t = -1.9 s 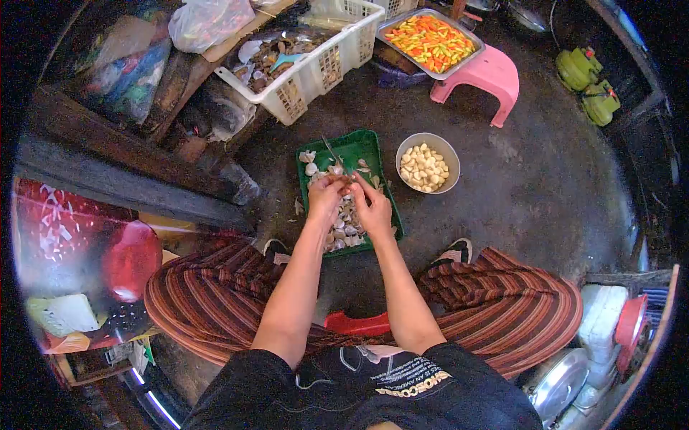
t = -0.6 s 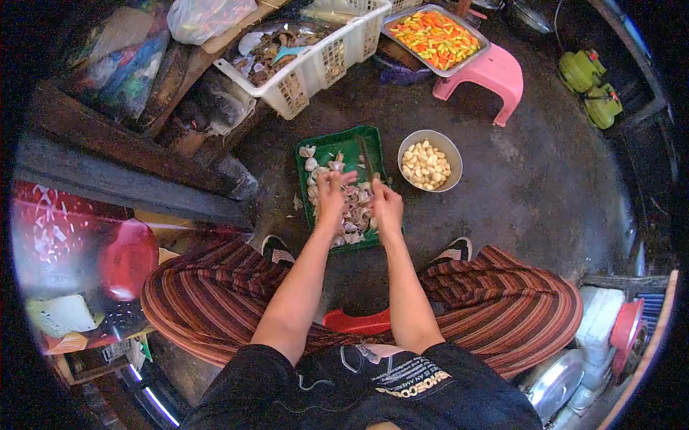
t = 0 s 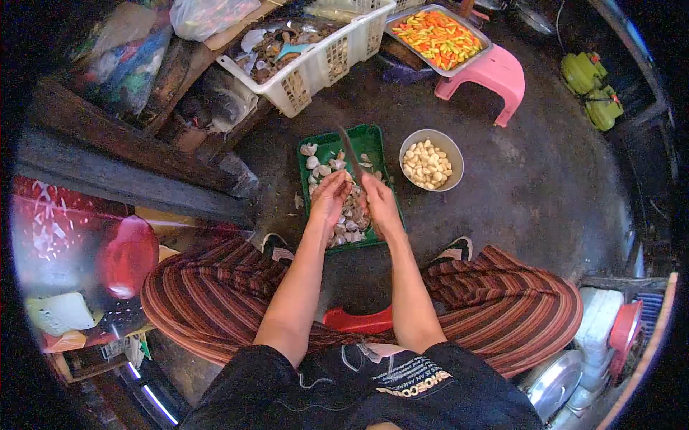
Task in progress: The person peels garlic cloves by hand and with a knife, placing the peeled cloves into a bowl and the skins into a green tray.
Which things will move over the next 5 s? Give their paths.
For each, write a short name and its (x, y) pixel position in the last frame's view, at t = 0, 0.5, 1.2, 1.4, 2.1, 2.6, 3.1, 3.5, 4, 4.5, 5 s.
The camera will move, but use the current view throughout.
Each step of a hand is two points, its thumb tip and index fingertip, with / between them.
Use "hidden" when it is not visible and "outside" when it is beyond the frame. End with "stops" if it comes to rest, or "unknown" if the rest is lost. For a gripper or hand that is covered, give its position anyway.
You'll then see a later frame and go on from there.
kitchen knife with wooden handle: (356, 170) (356, 172) (384, 191) (381, 184) (378, 179) (377, 163) (380, 164) (358, 168) (338, 172) (353, 170) (359, 177)
garlic clove: (347, 181) (350, 180) (396, 153) hidden hidden hidden hidden hidden hidden hidden hidden
garlic clove: hidden hidden hidden hidden (325, 163) (353, 168) (355, 183) (346, 182) (336, 178) (346, 180) (351, 181)
garlic clove: hidden hidden hidden hidden hidden hidden (350, 193) (344, 190) (337, 186) stops
left hand: (340, 175)/(341, 171) (344, 174)/(348, 171) (392, 152)/(392, 143) (377, 151)/(377, 146) (331, 167)/(330, 159) (355, 167)/(351, 163) (350, 177)/(355, 178) (342, 177)/(345, 173) (339, 175)/(338, 172) (344, 179)/(343, 180) (350, 187)/(349, 176)
right hand: (365, 178)/(359, 174) (368, 179)/(363, 199) (382, 189)/(375, 201) (383, 194)/(380, 201) (373, 187)/(378, 192) (363, 175)/(366, 174) (364, 176)/(362, 171) (366, 177)/(361, 169) (351, 186)/(353, 172) (360, 178)/(356, 180) (368, 175)/(359, 184)

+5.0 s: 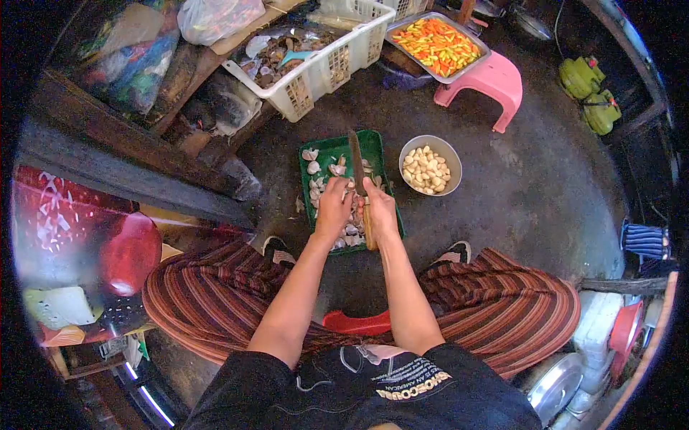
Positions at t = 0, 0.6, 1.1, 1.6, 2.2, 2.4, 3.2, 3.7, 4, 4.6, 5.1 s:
kitchen knife with wooden handle: (360, 181) (363, 183) (370, 180) (347, 178) (349, 176) (351, 177) (368, 181) (369, 177) (384, 177) (386, 186) (358, 174)
garlic clove: (351, 184) (349, 183) (334, 176) (340, 183) (341, 182) (344, 183) (351, 181) (357, 181) (363, 179) hidden hidden
garlic clove: (333, 189) (335, 193) (328, 191) hidden hidden hidden hidden (347, 194) (353, 193) (363, 177) (351, 181)
left hand: (350, 190)/(350, 180) (350, 186)/(350, 183) (333, 177)/(336, 169) (338, 181)/(339, 177) (343, 182)/(342, 179) (340, 181)/(341, 178) (351, 181)/(352, 176) (351, 179)/(354, 175) (360, 179)/(361, 173) (363, 168)/(365, 170) (347, 178)/(348, 175)
right hand: (367, 178)/(359, 187) (370, 179)/(361, 189) (371, 193)/(377, 194) (356, 183)/(348, 183) (357, 183)/(351, 199) (361, 182)/(356, 199) (377, 178)/(367, 193) (379, 179)/(370, 195) (390, 183)/(378, 194) (381, 200)/(386, 203) (365, 184)/(364, 177)

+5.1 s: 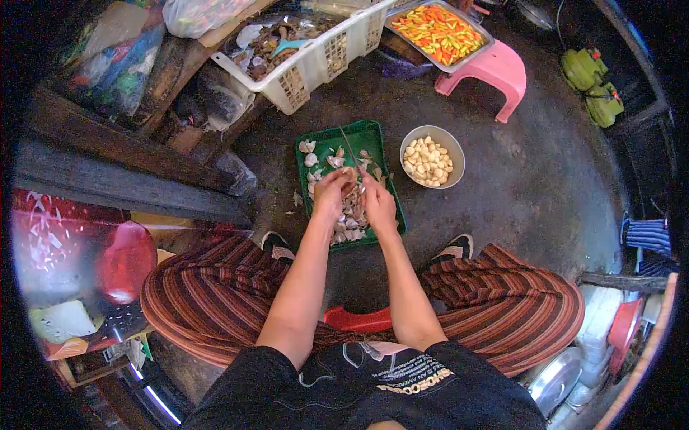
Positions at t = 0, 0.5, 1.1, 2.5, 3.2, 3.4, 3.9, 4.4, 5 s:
kitchen knife with wooden handle: (358, 169) (350, 168) (356, 165) (378, 168) (357, 171) (355, 171) (355, 169) (363, 176) (369, 177)
right hand: (366, 179)/(364, 171) (362, 181)/(360, 169) (365, 177)/(362, 174) (380, 182)/(381, 186) (364, 179)/(362, 176) (363, 180)/(358, 179) (363, 177)/(359, 182) (372, 176)/(362, 189) (375, 175)/(366, 187)

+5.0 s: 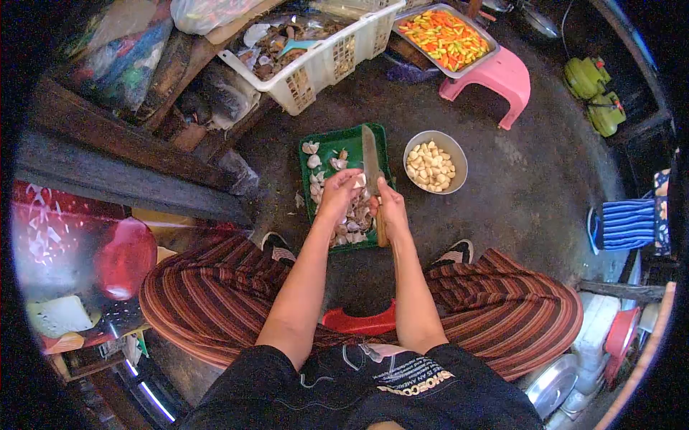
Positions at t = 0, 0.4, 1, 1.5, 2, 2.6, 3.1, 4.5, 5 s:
kitchen knife with wooden handle: (372, 181) (377, 181) (364, 175) (374, 177) (380, 181) (389, 212) (383, 183) (374, 169) (340, 164)
garlic clove: (358, 180) (361, 179) (355, 177) (359, 178) (358, 181) (413, 157) hidden hidden hidden
garlic clove: hidden hidden hidden hidden hidden hidden (317, 158) (356, 173) (348, 170)
left hand: (355, 175)/(361, 172) (353, 178)/(358, 175) (348, 176)/(350, 175) (360, 179)/(358, 174) (363, 182)/(358, 176) (415, 159)/(415, 148) (318, 163)/(321, 151) (356, 176)/(354, 170) (347, 174)/(346, 174)
right hand: (379, 178)/(370, 190) (385, 177)/(375, 191) (373, 182)/(364, 195) (381, 180)/(371, 192) (389, 179)/(378, 192) (385, 199)/(382, 205) (377, 198)/(384, 200) (381, 176)/(377, 164) (359, 183)/(359, 172)

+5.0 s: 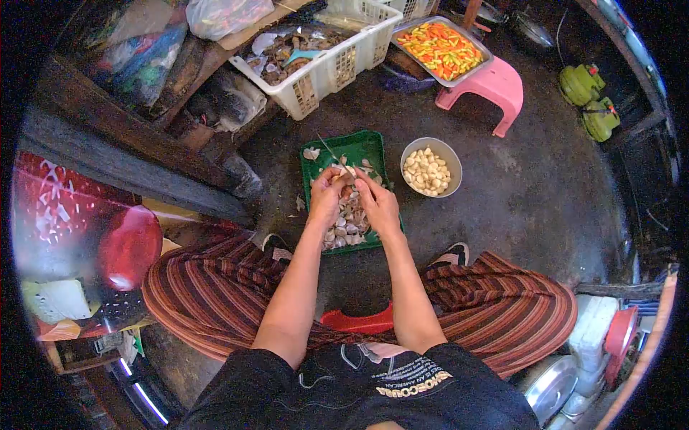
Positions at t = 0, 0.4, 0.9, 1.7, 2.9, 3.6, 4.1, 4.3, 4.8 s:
kitchen knife with wooden handle: (340, 164) (342, 164) (358, 169) (373, 186) (372, 177) (386, 179) (369, 172) (358, 180) (355, 177)
garlic clove: (348, 171) (349, 174) (355, 182) (360, 188) (360, 187) (351, 181) stops
left hand: (347, 175)/(346, 174) (350, 178)/(349, 178) (356, 185)/(353, 185) (354, 193)/(358, 179) (360, 195)/(364, 188) (356, 182)/(353, 174) (350, 182)/(352, 178) (350, 182)/(350, 180) (343, 179)/(345, 177)
right hand: (358, 182)/(358, 173) (356, 183)/(360, 175) (368, 179)/(362, 185) (380, 181)/(374, 198) (380, 176)/(372, 195) (387, 182)/(380, 199) (373, 185)/(375, 190) (368, 183)/(357, 191) (364, 182)/(355, 184)

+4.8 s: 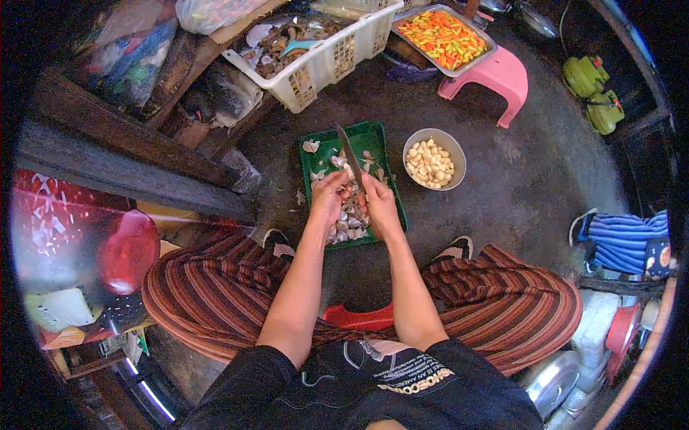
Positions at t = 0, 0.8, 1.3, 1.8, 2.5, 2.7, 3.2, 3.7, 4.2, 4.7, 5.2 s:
kitchen knife with wooden handle: (356, 171) (358, 169) (365, 173) (370, 168) (388, 171) (394, 178) (396, 179) (363, 161) (362, 162) (367, 167) (380, 170)
garlic clove: (349, 175) (352, 177) (353, 175) (358, 173) (358, 182) (384, 167) hidden hidden hidden hidden hidden
garlic clove: hidden hidden hidden hidden hidden hidden (375, 154) (354, 163) (356, 165) (358, 168) (362, 165)
left hand: (344, 173)/(346, 171) (353, 177)/(355, 179) (346, 177)/(350, 173) (355, 172)/(355, 173) (354, 177)/(358, 173) (382, 164)/(383, 158) (387, 149)/(389, 143) (350, 161)/(352, 159) (355, 164)/(355, 161) (356, 166)/(357, 165) (364, 171)/(364, 163)
right hand: (365, 177)/(356, 178) (368, 175)/(359, 187) (372, 174)/(363, 187) (378, 172)/(368, 189) (396, 171)/(384, 189) (402, 181)/(391, 198) (385, 190)/(392, 193) (372, 170)/(365, 171) (370, 170)/(363, 172) (376, 169)/(365, 178) (389, 167)/(377, 184)

